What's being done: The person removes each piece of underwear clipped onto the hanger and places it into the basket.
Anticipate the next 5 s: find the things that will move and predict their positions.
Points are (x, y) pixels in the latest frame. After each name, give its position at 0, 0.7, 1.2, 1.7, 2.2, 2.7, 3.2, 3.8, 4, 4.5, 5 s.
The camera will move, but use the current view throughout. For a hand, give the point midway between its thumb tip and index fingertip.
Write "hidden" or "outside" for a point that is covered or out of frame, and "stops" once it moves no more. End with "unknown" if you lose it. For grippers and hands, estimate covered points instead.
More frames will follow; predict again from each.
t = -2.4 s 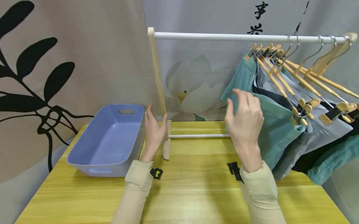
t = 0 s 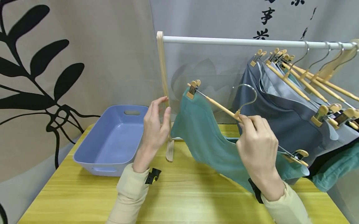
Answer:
teal underwear: (222, 149) (207, 166) (204, 166) (201, 167) (199, 167) (200, 177) (220, 191) (223, 189) (226, 186) stops
wooden clip hanger: (236, 118) (216, 131) (214, 132) (211, 131) (209, 132) (207, 133) (204, 132) (195, 135) (191, 134) stops
left hand: (165, 102) (168, 104) (164, 110) (159, 112) (158, 112) (156, 113) (166, 114) (183, 133) stops
right hand: (239, 118) (219, 131) (219, 131) (216, 130) (213, 131) (210, 132) (210, 132) (214, 132) (232, 130) (236, 136) (237, 134)

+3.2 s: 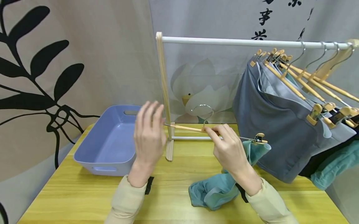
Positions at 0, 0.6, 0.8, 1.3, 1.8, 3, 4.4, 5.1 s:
teal underwear: (219, 189) (221, 187) (224, 184) (224, 184) (225, 184) (226, 183) (221, 189) (228, 191)
wooden clip hanger: (203, 131) (194, 134) (190, 133) (189, 134) (190, 133) (191, 132) (197, 135) (206, 131)
left hand: (165, 114) (182, 132) (179, 131) (179, 132) (180, 132) (181, 132) (188, 134) (228, 193)
right hand: (209, 131) (213, 131) (231, 129) (234, 135) (235, 133) (237, 132) (214, 135) (221, 132)

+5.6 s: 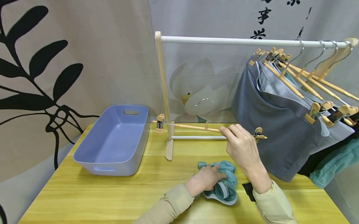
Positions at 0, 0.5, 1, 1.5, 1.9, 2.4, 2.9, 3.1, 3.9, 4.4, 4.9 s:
teal underwear: (223, 182) (190, 170) (139, 132) (123, 138) (115, 150) stops
wooden clip hanger: (206, 129) (212, 127) (212, 127) (212, 127) (213, 126) (214, 126) (215, 125) (216, 125) (220, 120) (219, 111) (216, 86)
left hand: (217, 180) (183, 162) (128, 127) (111, 128) (120, 128) (142, 121) (162, 114) (164, 113) (167, 113) stops
right hand: (219, 130) (225, 128) (225, 128) (224, 129) (226, 129) (227, 128) (227, 128) (228, 127) (232, 122) (233, 113) (235, 90)

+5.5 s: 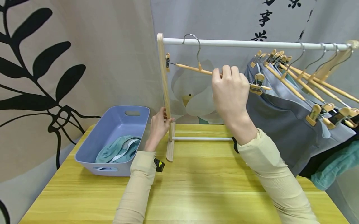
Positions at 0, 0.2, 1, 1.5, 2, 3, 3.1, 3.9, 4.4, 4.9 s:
wooden clip hanger: (200, 70) (196, 68) (183, 77) (179, 74) (187, 76) stops
dark gray-blue underwear: (275, 124) (275, 124) (275, 124) (275, 124) (275, 124) (275, 124) (275, 124) (275, 124) (252, 121) (246, 123)
wooden clip hanger: (283, 80) (283, 80) (283, 80) (283, 80) (283, 80) (281, 78) (282, 78) (282, 81) (282, 77) (276, 83)
right hand: (218, 76) (214, 74) (194, 77) (185, 98) (198, 105) (276, 72) (280, 72) (284, 87) (284, 80) (278, 86)

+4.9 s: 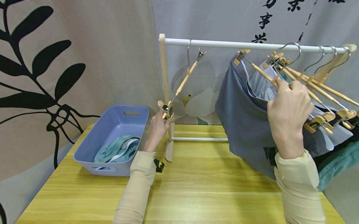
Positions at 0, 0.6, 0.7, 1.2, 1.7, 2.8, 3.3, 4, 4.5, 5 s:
dark gray-blue underwear: (251, 123) (242, 129) (240, 130) (238, 137) (232, 143) (222, 156) (219, 160) (216, 164) (214, 164) (212, 166)
wooden clip hanger: (276, 85) (260, 92) (259, 93) (253, 99) (246, 105) (233, 119) (226, 123) (222, 129) (220, 129) (219, 131)
left hand: (166, 115) (168, 115) (168, 114) (168, 114) (168, 115) (160, 110) (168, 99) (175, 108) (173, 111) (172, 112)
right hand: (278, 87) (262, 93) (260, 94) (256, 101) (250, 108) (237, 120) (230, 125) (224, 129) stops

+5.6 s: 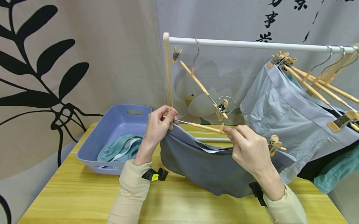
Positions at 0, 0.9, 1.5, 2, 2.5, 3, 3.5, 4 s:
dark gray-blue underwear: (214, 167) (214, 167) (235, 181) (236, 183) (235, 183) (241, 177) (238, 176) (235, 175)
wooden clip hanger: (221, 131) (221, 132) (220, 131) (216, 133) (211, 134) (205, 135) (202, 134) (201, 133)
left hand: (174, 113) (173, 113) (173, 114) (182, 114) (197, 132) (191, 132) (187, 130) (185, 129)
right hand: (226, 133) (225, 133) (224, 132) (220, 134) (213, 135) (239, 130) (241, 137) (240, 135)

